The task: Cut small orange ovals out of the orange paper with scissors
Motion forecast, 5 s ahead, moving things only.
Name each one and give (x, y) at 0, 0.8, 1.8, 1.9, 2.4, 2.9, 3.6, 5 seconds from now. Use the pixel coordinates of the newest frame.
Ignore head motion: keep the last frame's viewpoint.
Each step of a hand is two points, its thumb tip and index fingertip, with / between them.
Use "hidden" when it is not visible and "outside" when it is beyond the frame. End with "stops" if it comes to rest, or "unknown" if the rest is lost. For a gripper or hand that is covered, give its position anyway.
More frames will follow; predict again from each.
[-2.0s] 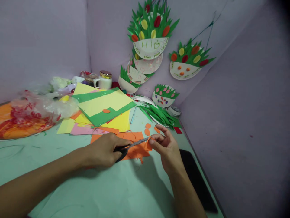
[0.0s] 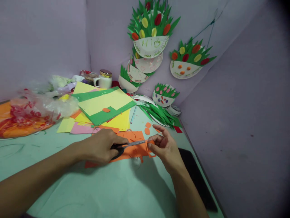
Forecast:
black-handled scissors: (126, 145) (126, 147) (129, 144) (129, 144) (128, 136) (130, 139) (131, 144) (131, 144)
larger rounded orange paper piece: (150, 144) (149, 146) (152, 139) (152, 139) (152, 139) (153, 138) (150, 139) (150, 139)
left hand: (114, 151)/(116, 153) (113, 152)/(118, 155) (119, 151)/(120, 154) (120, 151)/(120, 154) (125, 144)/(126, 145) (126, 149)/(130, 143) (124, 151)/(123, 153) (123, 152)/(122, 154)
right hand: (147, 143)/(153, 127) (146, 147)/(151, 128) (150, 137)/(158, 125) (150, 137)/(158, 126) (149, 138)/(157, 126) (148, 137)/(155, 128) (145, 138)/(152, 128) (145, 139)/(153, 129)

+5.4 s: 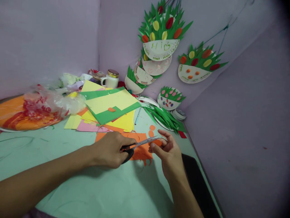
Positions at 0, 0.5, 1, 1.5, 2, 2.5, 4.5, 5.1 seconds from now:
black-handled scissors: (135, 146) (135, 146) (133, 146) (131, 131) (137, 144) (138, 146) (135, 136) (139, 146)
larger rounded orange paper piece: (156, 143) (156, 143) (155, 144) (155, 144) (154, 144) (154, 143) (147, 144) (152, 140)
left hand: (125, 153)/(126, 156) (125, 153)/(125, 155) (122, 152)/(122, 155) (130, 142)/(132, 140) (134, 155)/(137, 147) (130, 155)/(135, 154) (138, 146)/(136, 141) (132, 154)/(134, 154)
right hand: (151, 143)/(159, 132) (150, 143)/(158, 132) (150, 145)/(158, 132) (150, 144)/(156, 133) (149, 142)/(155, 135) (150, 141)/(156, 134) (145, 142)/(147, 144) (150, 140)/(150, 142)

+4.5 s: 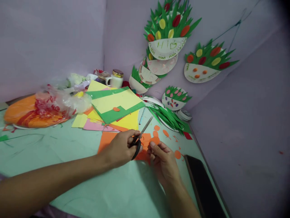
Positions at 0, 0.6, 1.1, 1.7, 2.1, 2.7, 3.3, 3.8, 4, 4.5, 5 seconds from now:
black-handled scissors: (140, 136) (144, 146) (144, 146) (142, 146) (136, 130) (140, 132) (144, 146) (144, 145) (143, 146) (140, 137) (144, 144)
larger rounded orange paper piece: (153, 145) (157, 140) (158, 141) (158, 142) (152, 144) (143, 148) (156, 144) (156, 143) stops
left hand: (143, 146)/(142, 141) (138, 154)/(139, 154) (135, 155)/(139, 156) (134, 153)/(140, 156) (140, 142)/(140, 140) (141, 147)/(143, 137) (137, 155)/(142, 151) (135, 154)/(138, 156) (134, 154)/(139, 156) (138, 148)/(140, 149) (135, 153)/(139, 153)
right hand: (151, 142)/(153, 145) (156, 140)/(155, 142) (156, 141)/(154, 143) (155, 140)/(154, 143) (152, 142)/(152, 148) (141, 147)/(141, 151) (157, 141)/(156, 143) (156, 141)/(156, 142) (156, 141)/(156, 142) (156, 141)/(156, 143) (157, 139)/(154, 141)

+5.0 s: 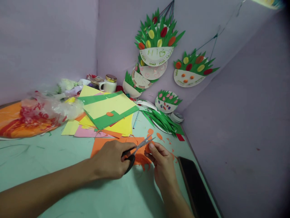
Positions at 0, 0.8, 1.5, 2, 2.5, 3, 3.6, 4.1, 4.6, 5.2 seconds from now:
black-handled scissors: (136, 149) (136, 149) (133, 144) (132, 140) (134, 140) (137, 152) (136, 152) (134, 150) (130, 138) (136, 149)
larger rounded orange paper piece: (150, 146) (147, 148) (150, 147) (138, 153) (144, 151) (151, 147) (149, 148) (150, 148) (153, 146) (151, 148)
right hand: (149, 143)/(147, 145) (147, 145)/(144, 147) (147, 146)/(147, 146) (134, 158)/(138, 149) (142, 148)/(142, 149) (148, 145)/(150, 145) (148, 146)/(149, 145) (147, 146)/(147, 146) (152, 144)/(153, 143) (150, 145)/(151, 146)

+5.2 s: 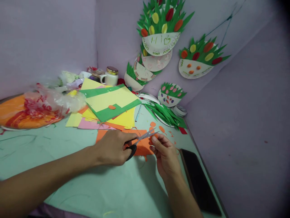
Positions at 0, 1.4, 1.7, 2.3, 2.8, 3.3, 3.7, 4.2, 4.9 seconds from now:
black-handled scissors: (138, 140) (133, 133) (136, 133) (138, 140) (138, 141) (133, 130) (138, 138) (140, 141) (140, 141)
larger rounded orange paper piece: (154, 139) (153, 138) (155, 137) (154, 137) (153, 137) (156, 138) (157, 133) (150, 137) (149, 137)
left hand: (130, 148)/(137, 145) (126, 141)/(129, 144) (134, 144)/(136, 138) (130, 150)/(139, 144) (130, 150)/(139, 145) (132, 139)/(133, 140) (134, 147)/(138, 141) (133, 152)/(137, 149) (133, 151)/(136, 149)

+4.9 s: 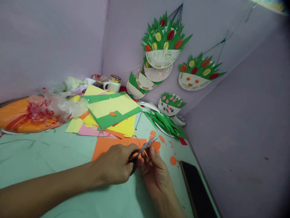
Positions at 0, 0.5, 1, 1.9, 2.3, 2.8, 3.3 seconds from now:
black-handled scissors: (140, 151) (133, 139) (126, 129) (111, 111) (95, 97) (125, 126) (129, 131)
larger rounded orange paper piece: (150, 147) (136, 153) (131, 141) (119, 118) (105, 104) (130, 137) (134, 142)
small orange paper oval: (156, 146) (156, 146) (156, 146) (156, 145) (156, 146) (142, 134) (142, 145)
left hand: (133, 162)/(136, 160) (137, 154)/(137, 142) (134, 137)/(128, 130) (118, 119)/(114, 110) (105, 104)/(99, 95) (128, 134)/(127, 127) (132, 141)/(132, 132)
right hand: (150, 147)/(150, 147) (134, 157)/(136, 166) (175, 140)/(173, 143) (157, 149)/(157, 151) (156, 150)/(157, 152) (142, 136)/(140, 138) (143, 143)/(142, 145)

